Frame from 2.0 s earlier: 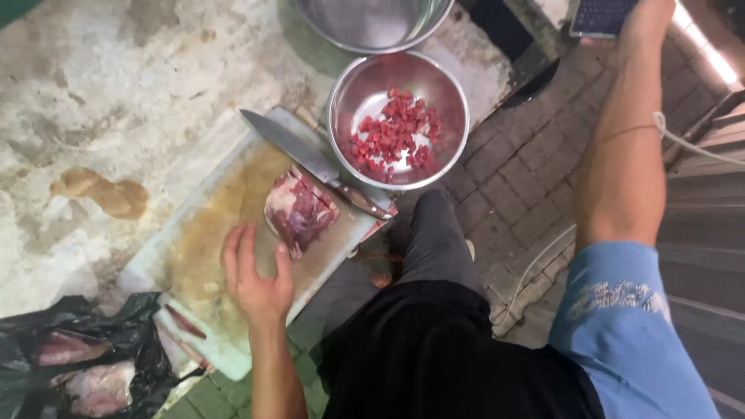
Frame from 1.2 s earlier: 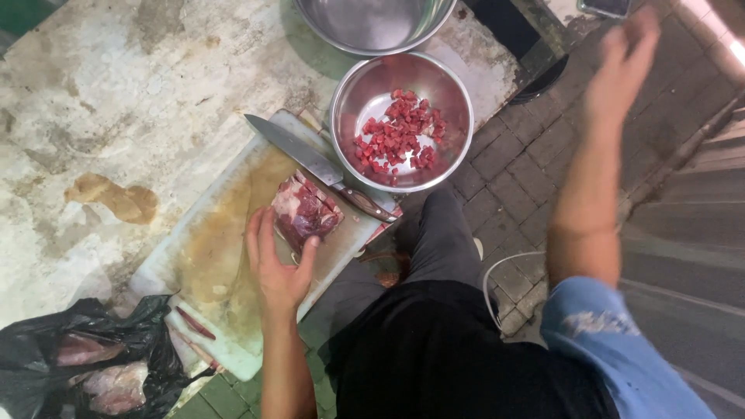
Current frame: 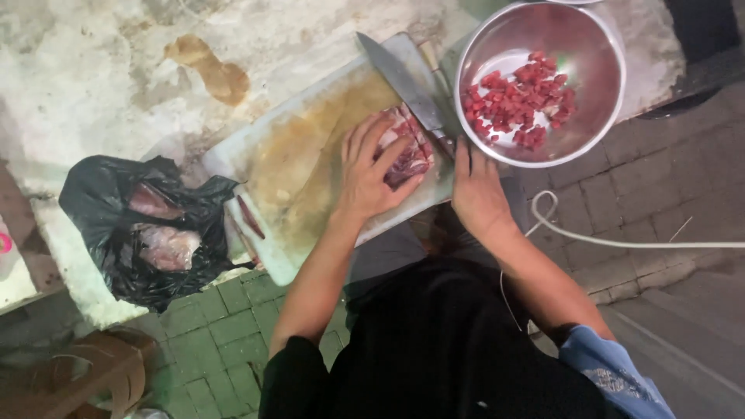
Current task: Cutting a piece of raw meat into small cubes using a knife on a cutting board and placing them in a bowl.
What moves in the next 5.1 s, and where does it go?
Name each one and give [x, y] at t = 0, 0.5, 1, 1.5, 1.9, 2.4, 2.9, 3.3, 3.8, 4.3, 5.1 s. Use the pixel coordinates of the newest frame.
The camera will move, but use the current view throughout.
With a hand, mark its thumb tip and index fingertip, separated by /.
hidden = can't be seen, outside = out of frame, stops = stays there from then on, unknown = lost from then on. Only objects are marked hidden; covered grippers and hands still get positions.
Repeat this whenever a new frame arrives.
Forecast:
large kitchen knife with brown handle: [423, 109] [449, 143] [449, 179] [449, 179] [448, 167] [444, 176] [427, 157] [440, 172] [464, 206] [476, 195] [436, 188]
left hand: [427, 176]/[412, 139] [422, 179]/[398, 110] [422, 182]/[388, 114] [424, 179]/[384, 107] [422, 172]/[385, 105] [421, 177]/[382, 109] [422, 172]/[378, 108] [425, 172]/[379, 109] [420, 173]/[376, 111] [421, 152]/[384, 90] [433, 167]/[386, 136]
right hand: [455, 177]/[460, 136] [485, 224]/[489, 198] [468, 231]/[467, 201] [467, 245]/[480, 244] [463, 236]/[478, 234] [457, 233]/[472, 231] [441, 213]/[459, 201] [448, 225]/[468, 225] [485, 268]/[502, 267] [489, 263]/[498, 254] [420, 235]/[432, 229]

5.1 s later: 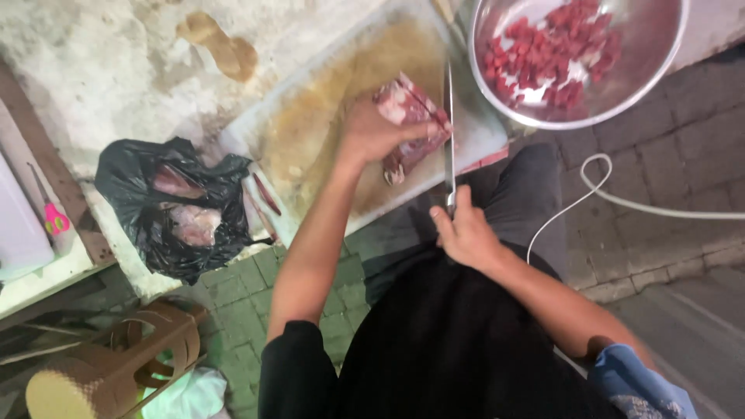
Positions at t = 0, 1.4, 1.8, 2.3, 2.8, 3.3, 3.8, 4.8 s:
large kitchen knife with brown handle: [452, 161] [428, 125] [450, 145] [421, 100] [415, 96] [437, 125] [454, 145] [447, 134]
chunk of raw red meat: [411, 123] [410, 116] [413, 115] [418, 108] [415, 110] [419, 115] [423, 110] [402, 97]
left hand: [443, 137]/[396, 105] [420, 144]/[386, 105] [410, 131]/[387, 106] [419, 121]/[388, 98] [413, 120]/[393, 114] [414, 118]/[399, 108] [429, 118]/[404, 109] [421, 122]/[379, 78]
right hand: [437, 211]/[451, 205] [452, 169]/[464, 164] [472, 183]/[481, 169] [445, 140]/[457, 130] [439, 140]/[447, 116] [470, 173]/[483, 164] [478, 193]/[494, 184] [470, 176]/[486, 168]

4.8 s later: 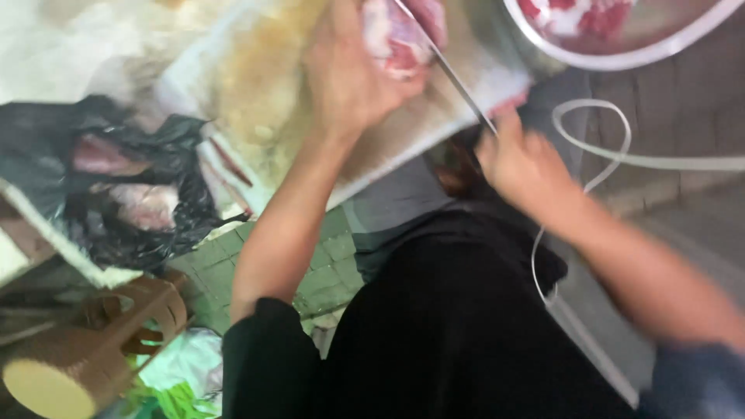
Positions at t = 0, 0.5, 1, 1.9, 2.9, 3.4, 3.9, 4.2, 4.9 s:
large kitchen knife with brown handle: [454, 81] [445, 56] [435, 42] [495, 111] [449, 63] [442, 75] [503, 77] [460, 97] [466, 76]
chunk of raw red meat: [402, 33] [400, 29] [406, 32] [411, 52] [395, 43] [386, 58] [387, 32] [387, 37] [379, 16]
left hand: [425, 68]/[371, 5] [430, 65]/[372, 28] [426, 68]/[366, 22] [425, 49]/[387, 14] [411, 80]/[373, 25] [395, 51]/[348, 9] [415, 112]/outside [399, 94]/outside [414, 71]/outside
right hand: [483, 137]/[501, 125] [477, 121]/[492, 88] [459, 101]/[475, 75] [531, 179]/[551, 165] [471, 152]/[482, 133] [481, 147]/[495, 136] [527, 156]/[539, 155] [490, 151]/[500, 147] [503, 148]/[508, 129]

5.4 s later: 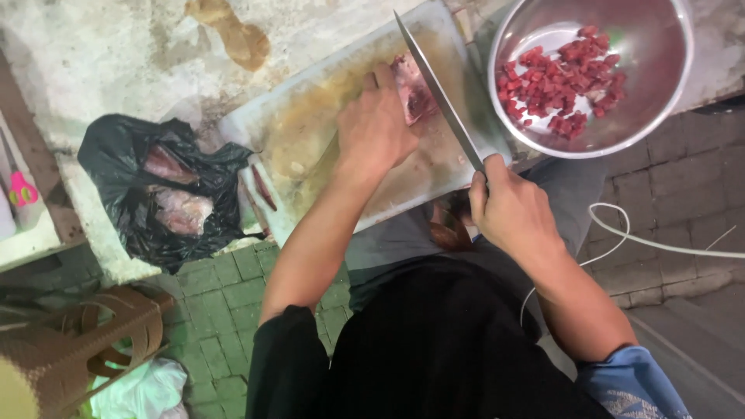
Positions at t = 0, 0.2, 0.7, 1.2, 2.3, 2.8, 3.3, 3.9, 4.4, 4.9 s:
large kitchen knife with brown handle: [452, 116] [447, 119] [448, 119] [450, 125] [449, 121] [447, 113] [456, 126] [444, 113] [433, 95] [428, 93]
chunk of raw red meat: [412, 88] [411, 90] [411, 90] [410, 90] [415, 85] [416, 85] [418, 83] [428, 95] [418, 86] [412, 87]
left hand: [429, 130]/[380, 67] [418, 131]/[383, 76] [406, 133]/[382, 76] [405, 131]/[382, 76] [414, 122]/[389, 74] [417, 119]/[390, 76] [404, 125]/[388, 70] [425, 107]/[402, 76] [426, 110]/[392, 66] [421, 114]/[389, 62]
right hand: [481, 183]/[493, 181] [478, 184]/[491, 182] [478, 182]/[491, 178] [480, 186]/[492, 186] [480, 187]/[485, 179] [469, 179]/[482, 157] [480, 184]/[494, 169] [457, 168]/[472, 144] [446, 148]/[458, 119] [442, 152]/[453, 126]

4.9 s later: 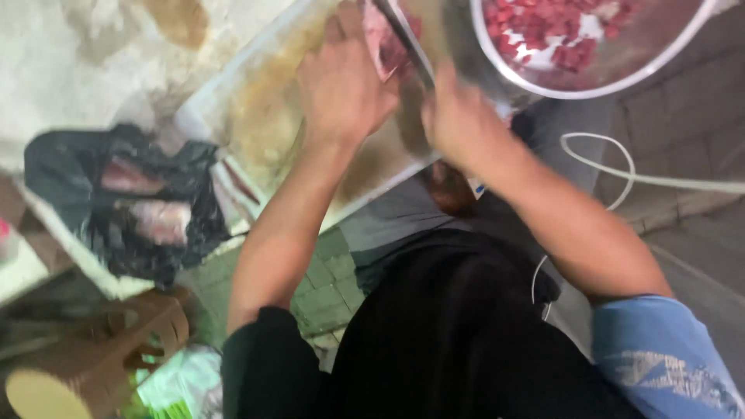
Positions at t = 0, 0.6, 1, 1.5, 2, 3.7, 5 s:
large kitchen knife with brown handle: [410, 42] [393, 33] [420, 98] [408, 96] [407, 69] [427, 71] [454, 126]
chunk of raw red meat: [389, 37] [380, 41] [386, 115] [394, 112] [397, 92] [411, 95] [405, 83]
left hand: [404, 69]/[356, 9] [393, 62]/[367, 37] [397, 121]/[375, 94] [430, 143]/[357, 78] [409, 108]/[356, 61] [390, 122]/[354, 64] [430, 128]/[357, 49]
right hand: [434, 113]/[444, 78] [427, 90]/[430, 65] [464, 169]/[474, 156] [454, 171]/[462, 169] [446, 131]/[452, 119] [455, 120]/[456, 99] [490, 206]/[518, 191]

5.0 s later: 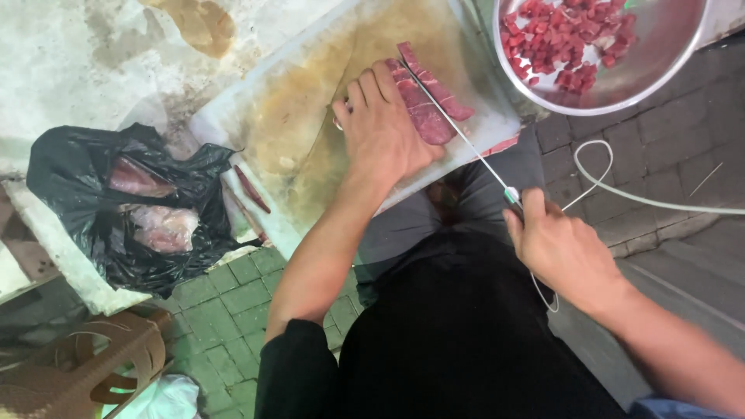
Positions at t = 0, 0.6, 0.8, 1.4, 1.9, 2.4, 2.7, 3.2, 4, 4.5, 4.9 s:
large kitchen knife with brown handle: [468, 142] [426, 99] [448, 118] [459, 126] [444, 101] [461, 158] [504, 173] [464, 148] [461, 111] [430, 83] [464, 139]
chunk of raw red meat: [421, 102] [409, 99] [411, 97] [413, 100] [421, 101] [403, 107] [403, 97] [408, 99] [409, 92] [413, 92] [408, 110]
left hand: [443, 144]/[377, 70] [434, 136]/[372, 62] [440, 135]/[372, 61] [454, 130]/[368, 62] [442, 132]/[377, 65] [431, 140]/[364, 61] [426, 138]/[363, 54] [438, 134]/[365, 61] [450, 122]/[366, 62] [436, 149]/[374, 50] [420, 139]/[405, 90]
right hand: [506, 217]/[532, 202] [461, 158]/[477, 136] [476, 175]/[495, 164] [491, 187]/[513, 177] [470, 156]/[488, 134] [501, 222]/[524, 216] [539, 249]/[559, 236] [509, 219]/[529, 207] [501, 159]/[524, 158] [458, 145]/[474, 117] [486, 200]/[505, 192]

